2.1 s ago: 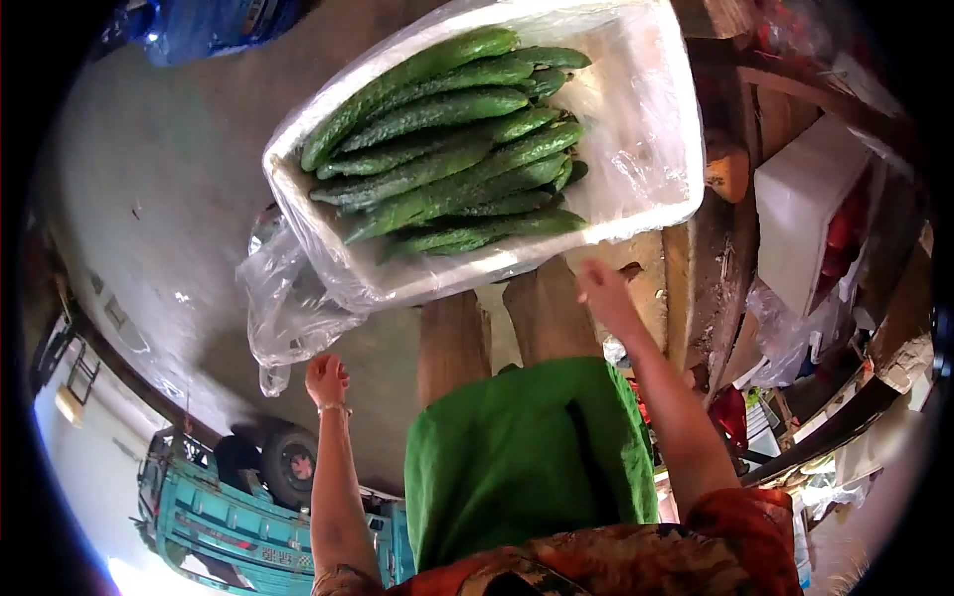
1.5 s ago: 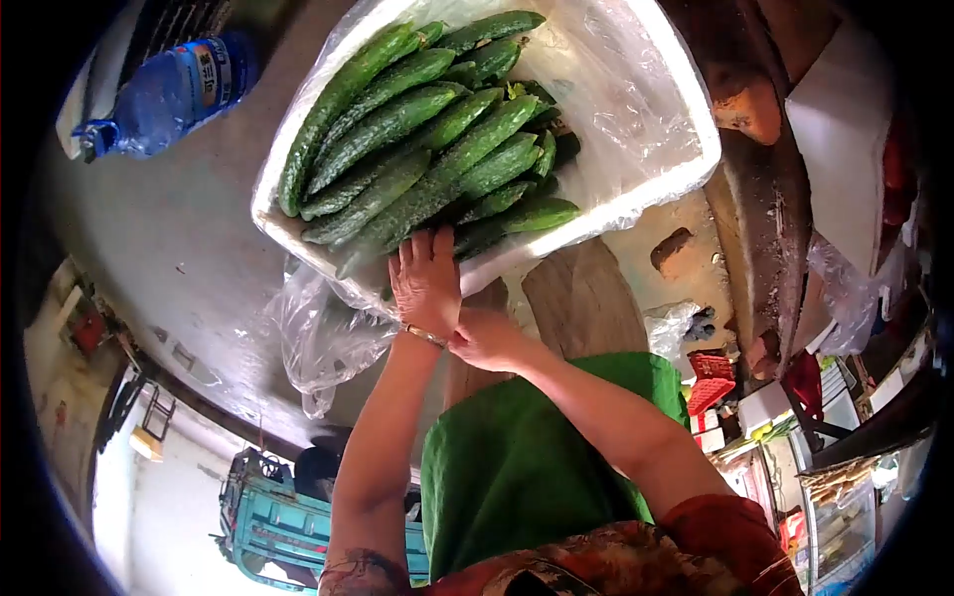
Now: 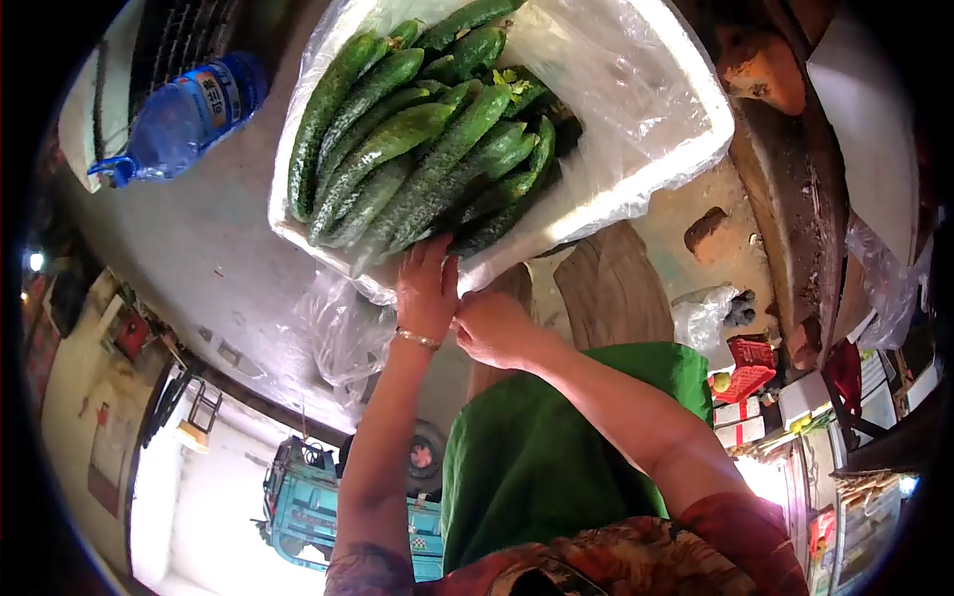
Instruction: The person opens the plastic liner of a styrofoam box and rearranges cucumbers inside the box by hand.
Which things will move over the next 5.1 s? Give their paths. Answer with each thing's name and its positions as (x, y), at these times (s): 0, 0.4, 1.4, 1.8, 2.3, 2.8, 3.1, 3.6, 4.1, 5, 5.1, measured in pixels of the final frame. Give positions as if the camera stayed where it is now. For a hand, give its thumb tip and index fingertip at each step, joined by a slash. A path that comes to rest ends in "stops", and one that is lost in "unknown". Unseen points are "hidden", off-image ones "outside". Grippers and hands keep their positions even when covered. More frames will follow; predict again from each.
dark green cucumber: (519, 201) (514, 209) (523, 241) (522, 244) (527, 236) (527, 237) (530, 235) (526, 236) (527, 244) stops
left hand: (454, 261)/(451, 237) (463, 271)/(456, 242) (442, 262)/(427, 245) (441, 269)/(415, 244) (464, 268)/(448, 236) (457, 274)/(435, 233) (448, 284)/(432, 241) (448, 296)/(426, 249) (436, 277)/(428, 255) (404, 318)/(405, 282) (400, 308)/(408, 280)
right hand: (463, 329)/(465, 326) (464, 331)/(467, 326) (467, 289)/(471, 278) (468, 286)/(474, 274) (467, 283)/(474, 270) (466, 281)/(472, 273) (469, 280)/(471, 269) (470, 281)/(476, 262) (474, 287)/(474, 266) stops

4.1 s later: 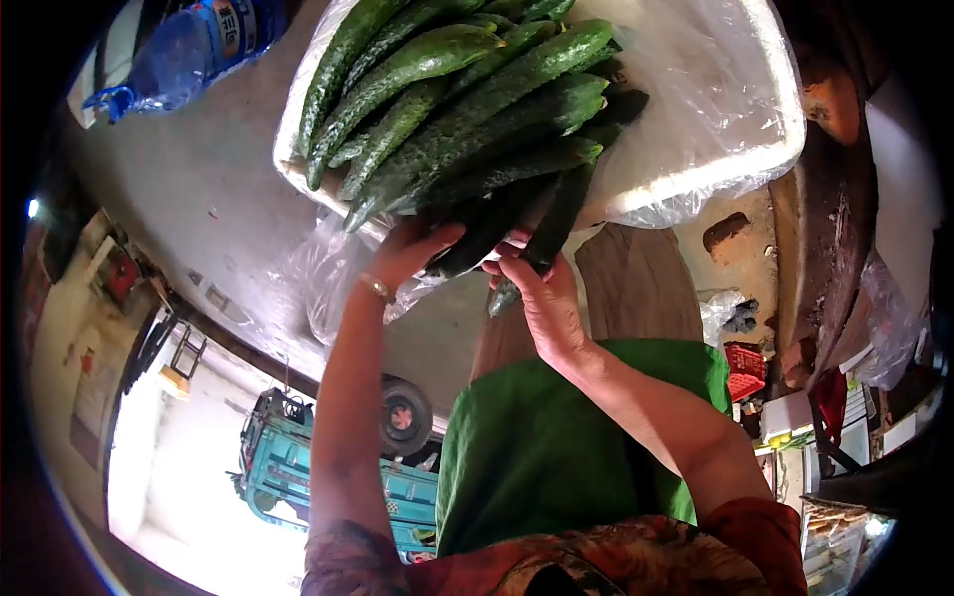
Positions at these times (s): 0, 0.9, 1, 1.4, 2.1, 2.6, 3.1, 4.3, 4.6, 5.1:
dark green cucumber: (558, 216) (553, 223) (553, 223) (554, 220) (551, 221) (564, 214) (580, 227) (604, 221) (565, 171) (545, 174)
long bumpy cucumber: hidden hidden hidden hidden hidden (495, 205) (522, 209) (500, 231) (464, 165) (465, 141)
thick bumpy cucumber: (514, 164) (514, 164) (514, 164) (514, 164) (514, 164) (514, 164) (599, 206) (602, 327) (556, 234) (553, 158)
left hand: (460, 240)/(450, 213) (417, 281)/(420, 240) (415, 269)/(423, 239) (425, 293)/(419, 246) (467, 269)/(459, 221) (495, 281)/(481, 241) (512, 345)/(495, 302) (467, 387)/(436, 291) (449, 302)/(405, 223) (438, 264)/(386, 188)
right hand: (506, 257)/(508, 233) (503, 260)/(510, 231) (502, 260)/(509, 230) (506, 258)/(510, 229) (502, 261)/(510, 229) (504, 267)/(514, 230) (549, 296)/(547, 259) (501, 371)/(490, 347) (465, 297)/(467, 248) (448, 248)/(454, 186)

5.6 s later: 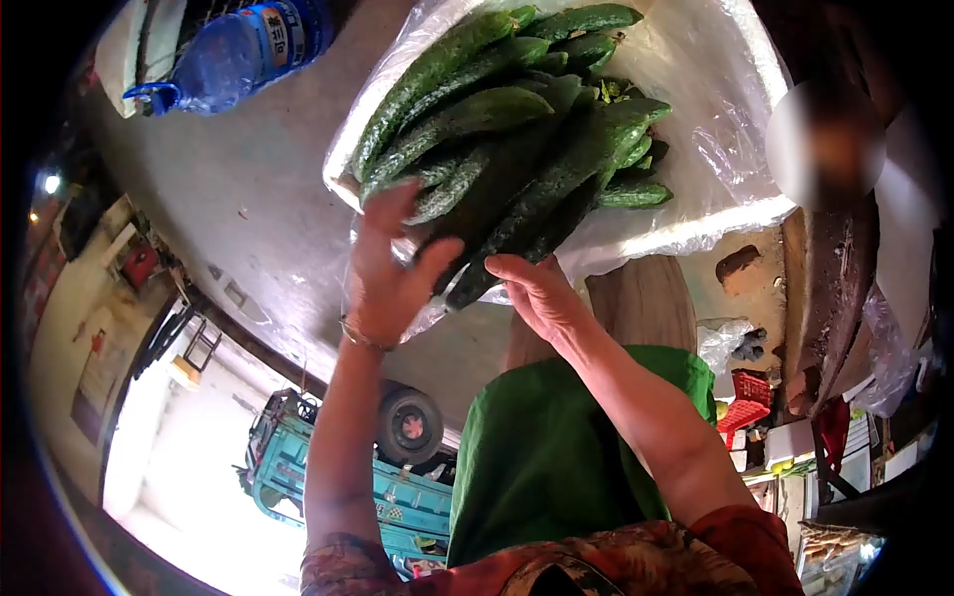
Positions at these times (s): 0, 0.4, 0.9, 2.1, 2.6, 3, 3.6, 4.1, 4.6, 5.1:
dark green cucumber: (563, 221) (568, 215) (581, 210) (577, 201) (573, 202) (571, 211) (572, 203) (575, 204) (613, 217) (642, 210)
curved green cucumber: (447, 122) (447, 122) (472, 98) (458, 100) (439, 114) (439, 114) (446, 86) (432, 100) (527, 224) (581, 205)
long bumpy cucumber: (507, 164) (516, 140) (497, 143) stops
thick bumpy cucumber: (559, 182) (556, 182) (565, 178) (549, 172) (547, 172) (482, 148) (437, 93) stops
long thin-necked cucumber: hidden hidden hidden (588, 202) (602, 197) (594, 202) (599, 198) (602, 193) (640, 217) (672, 203)
left hand: (451, 250)/(422, 187) (419, 160)/(416, 124) (425, 159)/(417, 129) (412, 181)/(400, 162) (501, 278)/(485, 225) (438, 264)/(422, 218) (391, 174)/(391, 147) (382, 169)/(376, 137) (475, 286)/(468, 259) (548, 251)/(555, 226)
right hand: (489, 263)/(497, 216) (491, 267)/(500, 215) (498, 269)/(505, 214) (500, 252)/(526, 214) (524, 236)/(526, 212) (519, 239)/(523, 218) (520, 237)/(524, 221) (519, 245)/(531, 223) (551, 275)/(563, 250) (568, 292)/(579, 261)

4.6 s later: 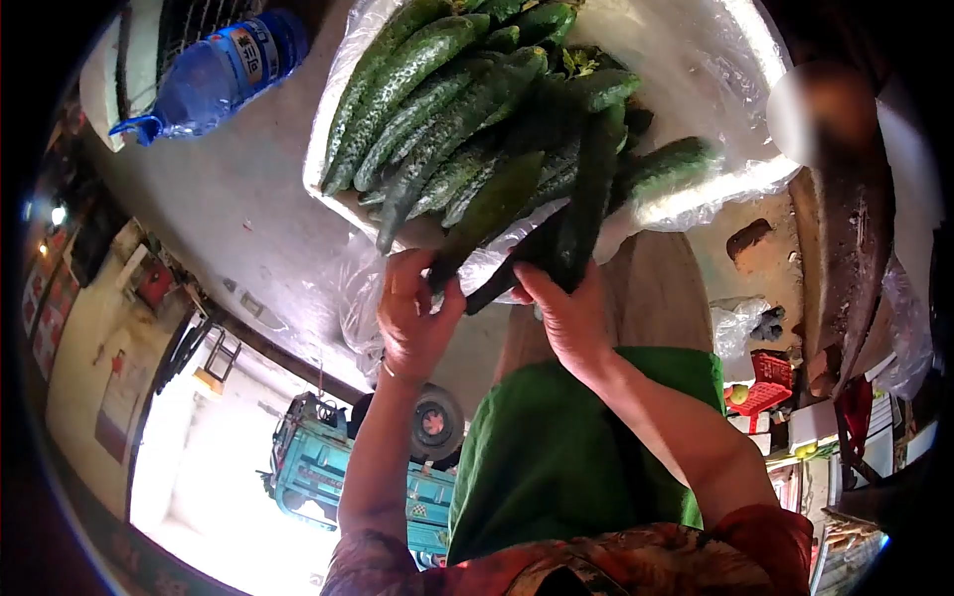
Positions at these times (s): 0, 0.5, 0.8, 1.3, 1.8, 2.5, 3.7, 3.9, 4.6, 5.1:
dark green cucumber: (589, 197) (616, 184) (567, 182) (538, 172) (554, 201) (576, 208) stops
curved green cucumber: (489, 213) (555, 187) hidden hidden hidden hidden hidden hidden hidden hidden
long bumpy cucumber: (450, 134) (450, 134) (450, 134) (450, 134) (450, 134) (450, 134) (438, 132) (438, 135) (429, 130) (429, 130)
long thin-necked cucumber: (619, 194) (651, 174) (607, 173) (592, 163) (525, 203) stops
left hand: (447, 282)/(433, 256) (526, 239)/(529, 212) (476, 248)/(484, 225) (494, 259)/(486, 224) (466, 260)/(454, 235) (442, 257)/(426, 235) (382, 208)/(362, 179) (385, 211)/(361, 183) (424, 221)/(410, 193) (460, 224)/(452, 191)
right hand: (522, 266)/(538, 237) (541, 283)/(554, 248) (522, 283)/(533, 245) (515, 265)/(528, 238) (487, 296)/(497, 253) (505, 267)/(510, 252) (496, 292)/(498, 290) stops

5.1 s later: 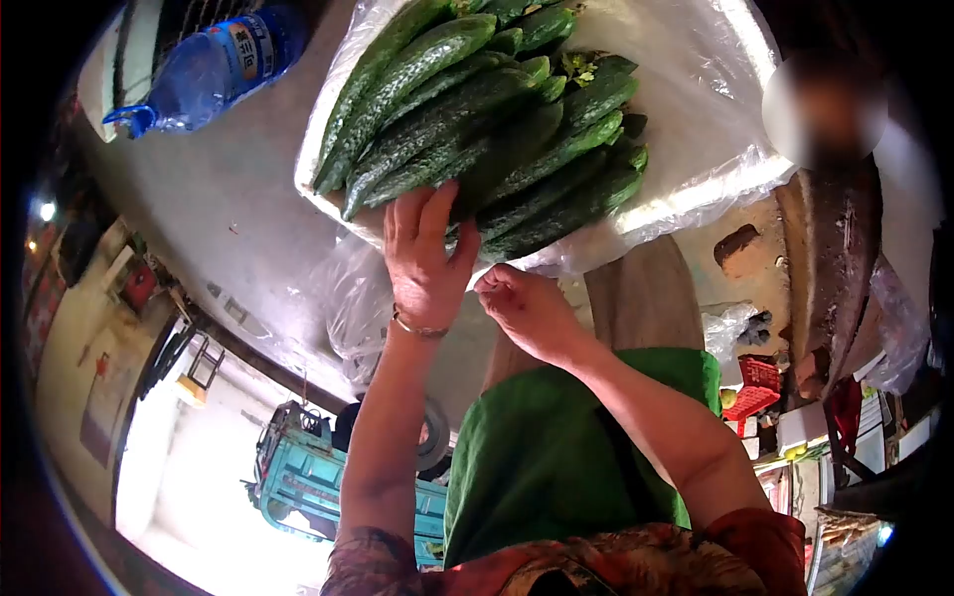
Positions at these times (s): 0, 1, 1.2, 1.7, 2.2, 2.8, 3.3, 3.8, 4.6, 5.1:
left hand: (456, 221)/(450, 186) (503, 240)/(498, 208) (505, 242)/(493, 214) (398, 127)/(336, 85) (407, 138)/(337, 82) (399, 161)/(318, 110) (552, 509)/(518, 463) (511, 528)/(491, 496) (463, 514)/(457, 490) (405, 497)/(400, 475)
right hand: (487, 294)/(486, 293) (488, 306)/(486, 301) (485, 301)/(484, 293) (495, 281)/(493, 266) (496, 265)/(495, 256) (554, 343)/(545, 321) (681, 471)/(672, 440) (650, 523)/(650, 492) (713, 521)/(717, 500) (602, 520)/(602, 510)

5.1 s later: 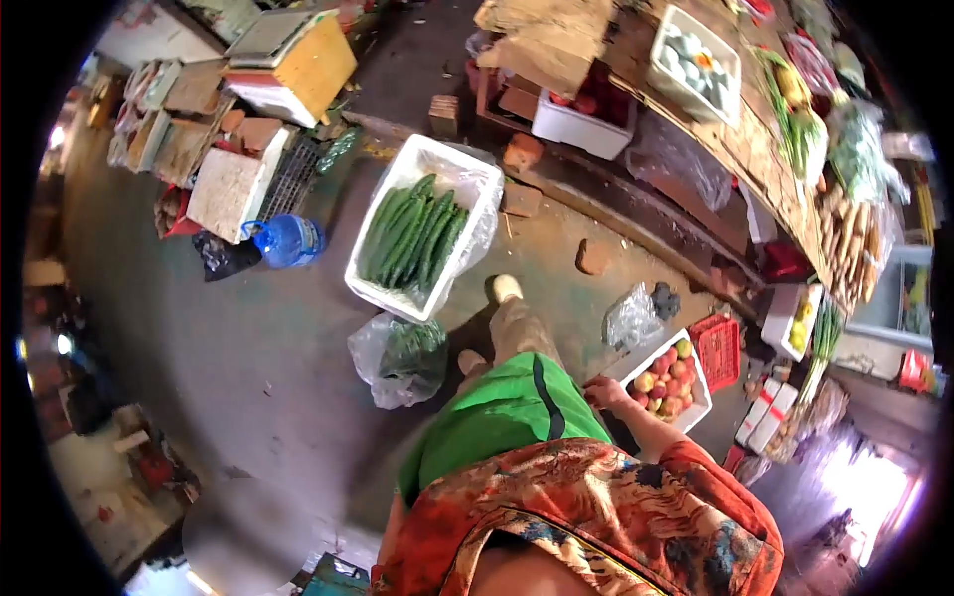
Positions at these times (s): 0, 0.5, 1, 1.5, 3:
left hand: (425, 450)/(419, 441) (437, 424)/(431, 416) (526, 405)/(519, 388) (528, 409)/(519, 391) (682, 389)/(683, 382)
right hand: (586, 389)/(582, 387) (616, 415)/(614, 415) (630, 431)/(627, 431) (622, 437)/(617, 439) (729, 343)/(729, 348)

